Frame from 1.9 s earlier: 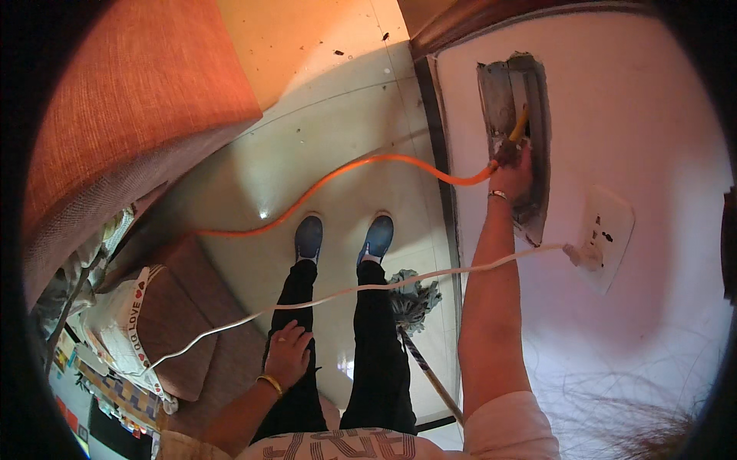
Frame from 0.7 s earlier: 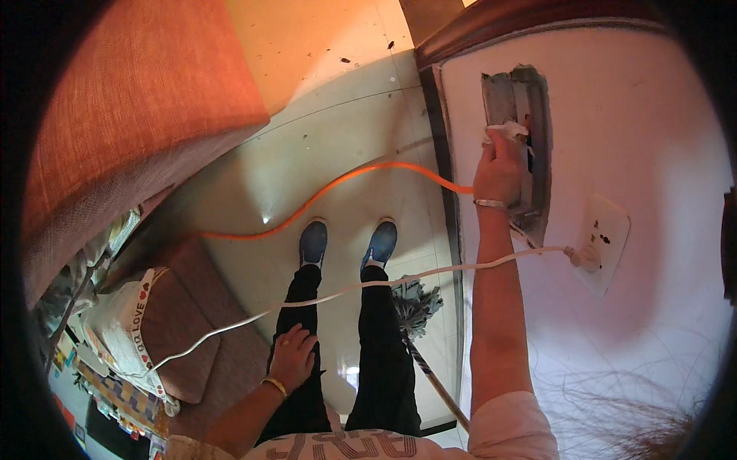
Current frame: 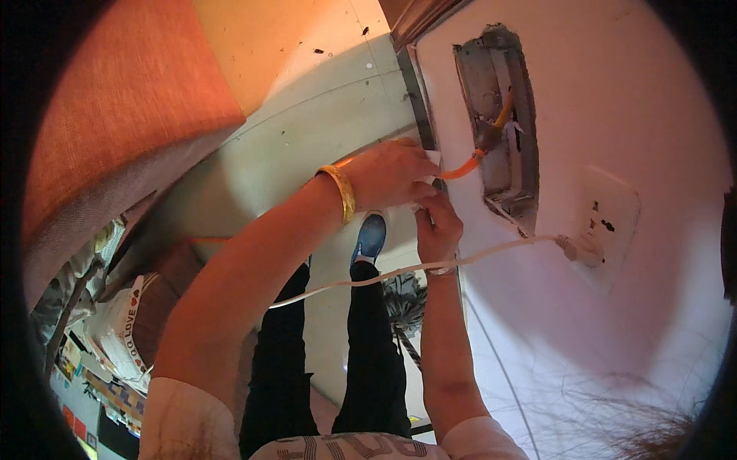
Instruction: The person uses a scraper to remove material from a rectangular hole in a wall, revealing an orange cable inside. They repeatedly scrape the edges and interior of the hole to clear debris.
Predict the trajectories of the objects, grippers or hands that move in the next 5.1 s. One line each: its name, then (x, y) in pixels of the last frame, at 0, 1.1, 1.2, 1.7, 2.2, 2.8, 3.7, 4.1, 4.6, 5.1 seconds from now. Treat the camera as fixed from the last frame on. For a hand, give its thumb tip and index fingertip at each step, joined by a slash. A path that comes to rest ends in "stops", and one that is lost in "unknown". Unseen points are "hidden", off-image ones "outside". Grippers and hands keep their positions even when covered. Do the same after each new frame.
crumpled white tissue: (432, 162) (481, 144) (481, 137) (482, 101) (481, 64) hidden hidden hidden hidden (495, 123)
left hand: (425, 191)/(437, 176) (474, 141)/(487, 138) (479, 136)/(491, 131) (477, 131)/(488, 130) (455, 85)/(464, 77) (476, 122)/(484, 125) (488, 119)/(489, 115) (471, 92)/(475, 90) (469, 93)/(480, 91) (487, 123)/(501, 117)
right hand: (422, 209)/(417, 194) (317, 255)/(318, 241) (316, 253)/(318, 239) (319, 251)/(322, 237) (323, 250)/(326, 237) (318, 251)/(320, 239) stops

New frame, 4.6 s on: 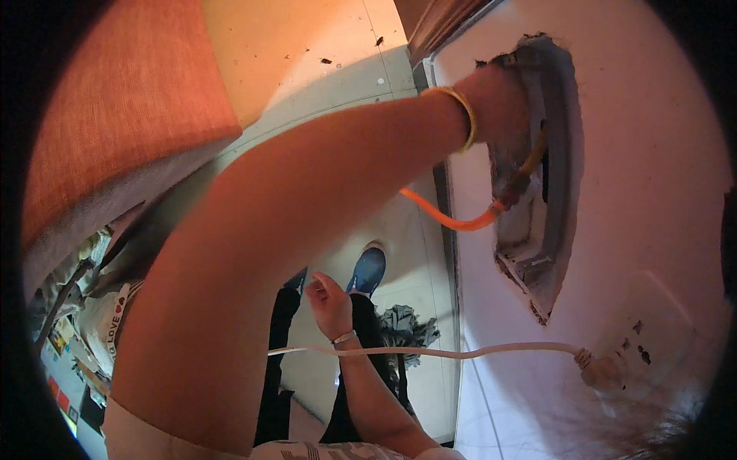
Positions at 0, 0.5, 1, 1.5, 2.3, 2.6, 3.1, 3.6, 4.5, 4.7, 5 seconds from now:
crumpled white tissue: hidden (520, 160) (527, 142) (533, 123) hidden hidden hidden hidden (361, 152) (322, 212) (267, 241)
left hand: (491, 119)/(504, 117) (511, 159)/(528, 152) (527, 137)/(535, 130) (514, 137)/(522, 124) (504, 148)/(510, 142) (499, 133)/(503, 130) (505, 156)/(516, 153) (509, 123)/(520, 116) (358, 171)/(360, 164) (319, 225)/(325, 221) (283, 247)/(287, 242)
right hand: (309, 289)/(313, 275) (306, 288)/(311, 275) (307, 292)/(313, 277) (309, 290)/(314, 275) (308, 288)/(313, 274) (306, 291)/(312, 276) (305, 290)/(311, 276) (309, 289)/(315, 276) (334, 353)/(336, 340) (350, 378)/(355, 358) (275, 285)/(256, 248)

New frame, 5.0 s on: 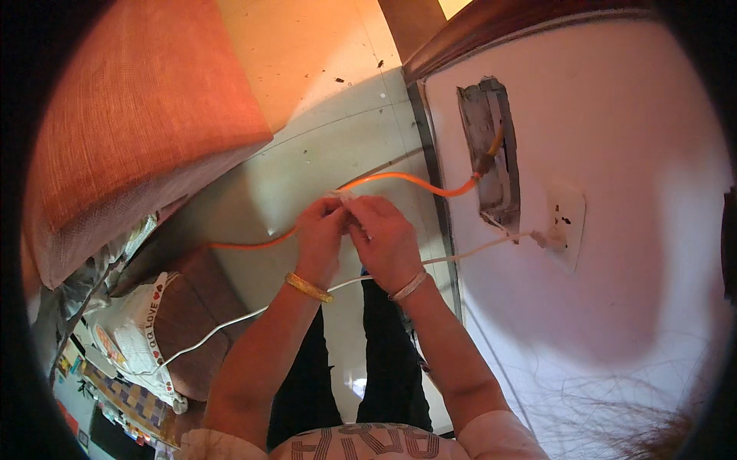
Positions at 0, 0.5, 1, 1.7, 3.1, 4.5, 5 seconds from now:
crumpled white tissue: (344, 199) (366, 182) (482, 105) hidden (483, 111) (479, 100) (485, 106)
left hand: (349, 206)/(351, 203) (365, 201)/(362, 190) (318, 358)/(316, 349) (322, 348)/(316, 339) stops
right hand: (354, 224)/(348, 197) (386, 193)/(385, 178) (479, 106)/(486, 113) (474, 95)/(475, 94) (490, 109)/(485, 107) (485, 101)/(484, 99) (484, 115)/(483, 112)

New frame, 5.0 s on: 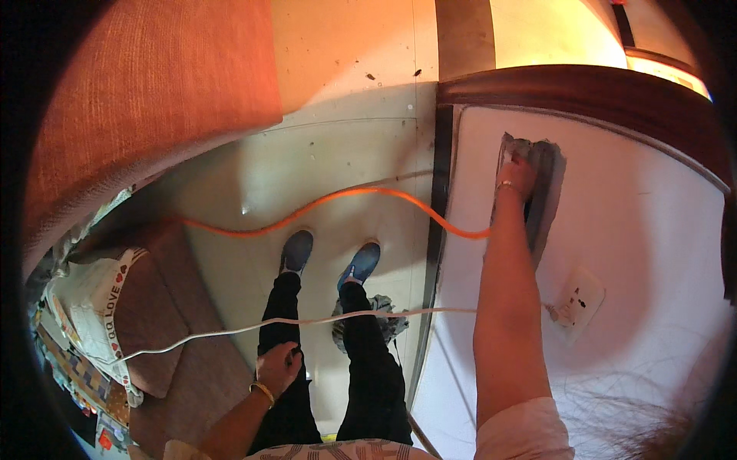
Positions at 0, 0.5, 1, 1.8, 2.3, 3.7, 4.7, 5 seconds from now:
right hand: (513, 161)/(511, 157) (519, 153)/(518, 153) (510, 137)/(510, 143) (515, 154)/(509, 157) (515, 158)/(516, 153) (515, 141)/(517, 144) (516, 150)/(515, 159) (518, 150)/(515, 148)

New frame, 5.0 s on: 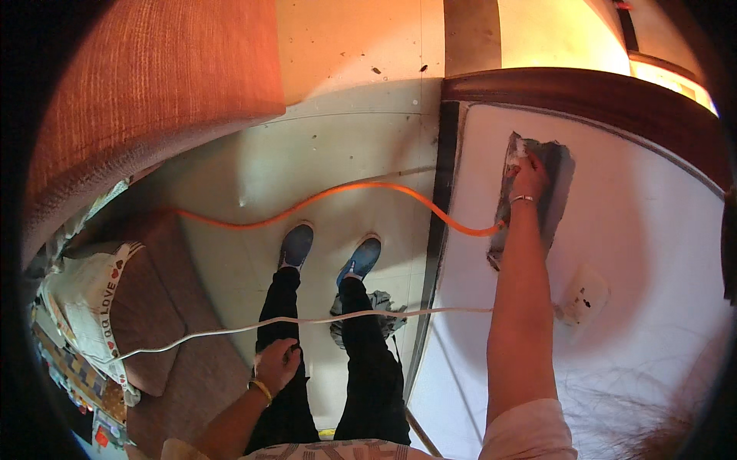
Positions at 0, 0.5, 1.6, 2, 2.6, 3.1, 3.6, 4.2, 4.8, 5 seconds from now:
right hand: (522, 147)/(518, 145) (523, 141)/(519, 143) (525, 146)/(523, 144) (514, 141)/(520, 139) (517, 137)/(519, 144) (515, 142)/(518, 146) (520, 137)/(518, 140) (507, 154)/(511, 151) (521, 144)/(523, 146) (518, 149)/(518, 142)

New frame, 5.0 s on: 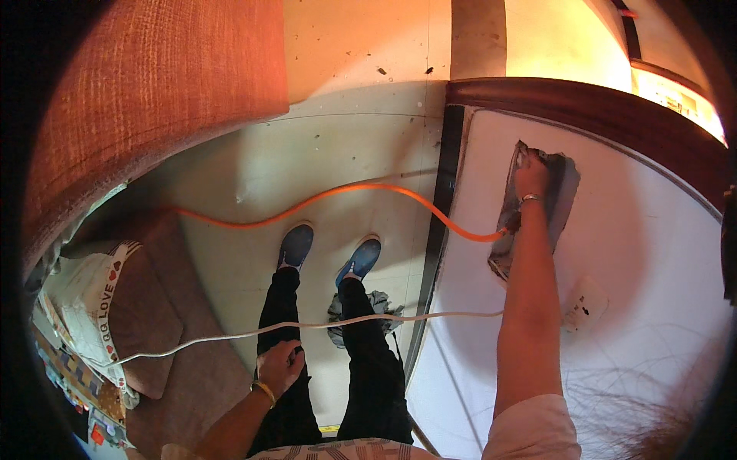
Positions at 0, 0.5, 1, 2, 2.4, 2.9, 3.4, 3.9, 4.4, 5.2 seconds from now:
right hand: (524, 158)/(524, 151) (524, 157)/(526, 152) (527, 149)/(523, 156) (525, 146)/(529, 149) (525, 146)/(529, 150) (520, 147)/(527, 155) (521, 151)/(525, 156) (507, 154)/(509, 150) (510, 156)/(513, 147) (527, 158)/(530, 147)

